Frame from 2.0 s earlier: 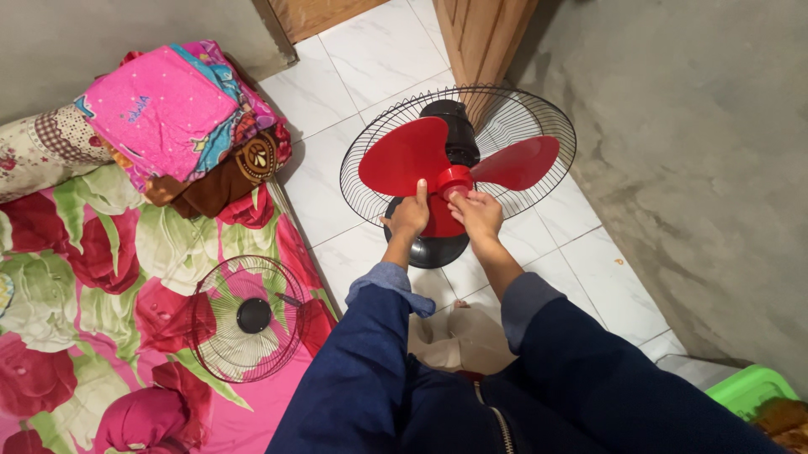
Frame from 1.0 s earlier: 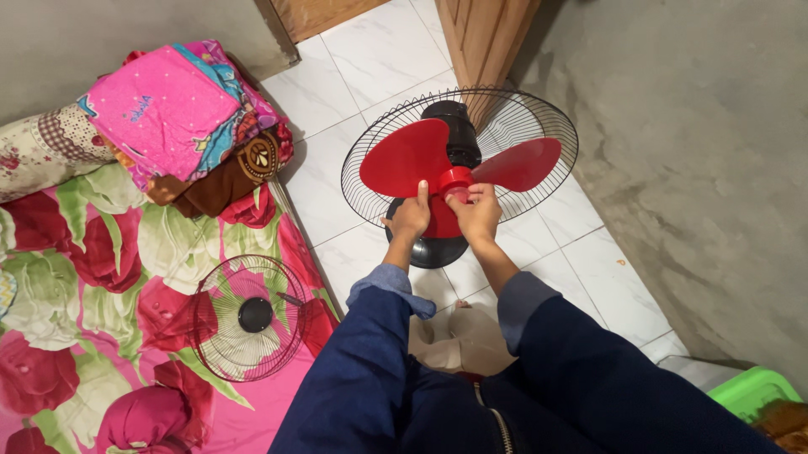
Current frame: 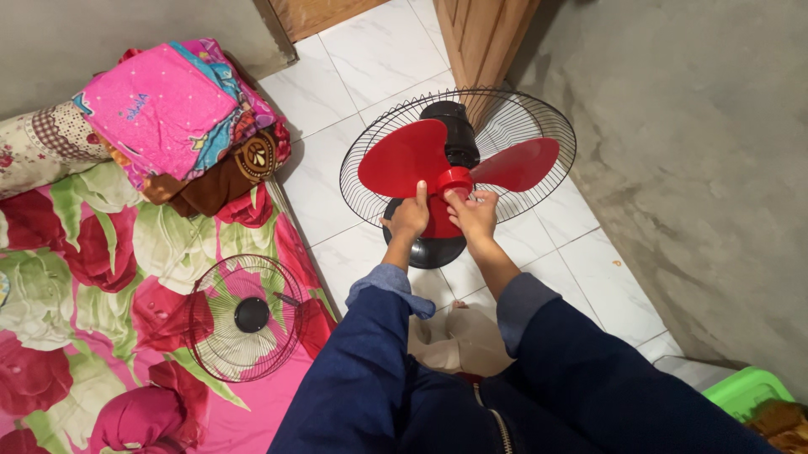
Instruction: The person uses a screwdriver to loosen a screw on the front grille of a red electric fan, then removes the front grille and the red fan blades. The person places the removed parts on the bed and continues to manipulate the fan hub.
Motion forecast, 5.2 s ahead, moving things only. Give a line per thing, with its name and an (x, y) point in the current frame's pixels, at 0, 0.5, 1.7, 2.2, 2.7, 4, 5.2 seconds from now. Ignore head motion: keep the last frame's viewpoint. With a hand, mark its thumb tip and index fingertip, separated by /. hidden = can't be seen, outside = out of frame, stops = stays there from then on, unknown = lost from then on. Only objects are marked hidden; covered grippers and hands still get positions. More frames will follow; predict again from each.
red fan blade cap: (457, 194) (457, 196) (457, 196) (457, 198) (455, 197) (455, 214) (456, 223)
left hand: (421, 183)/(423, 205) (422, 182)/(422, 203) (422, 183)/(423, 204) (422, 183)/(422, 204) (421, 182)/(423, 204) (422, 185)/(426, 196) (442, 222)/(446, 222)
right hand: (450, 193)/(473, 194) (459, 189)/(457, 195) (452, 192)/(458, 195) (467, 189)/(454, 199) (465, 185)/(464, 195) (468, 207)/(456, 206) (468, 216)/(456, 211)

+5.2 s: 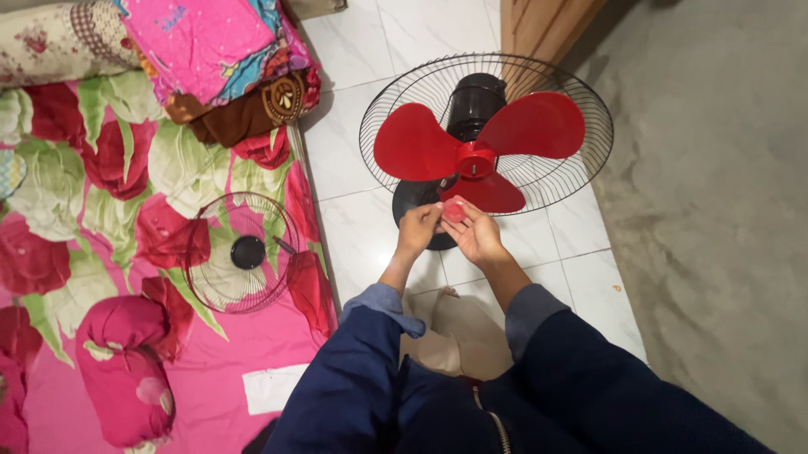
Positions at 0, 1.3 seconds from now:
red fan blade cap: (453, 209) (320, 270)
left hand: (439, 204)/(443, 206) (317, 279)/(319, 273)
right hand: (467, 205)/(456, 197) (330, 266)/(325, 263)

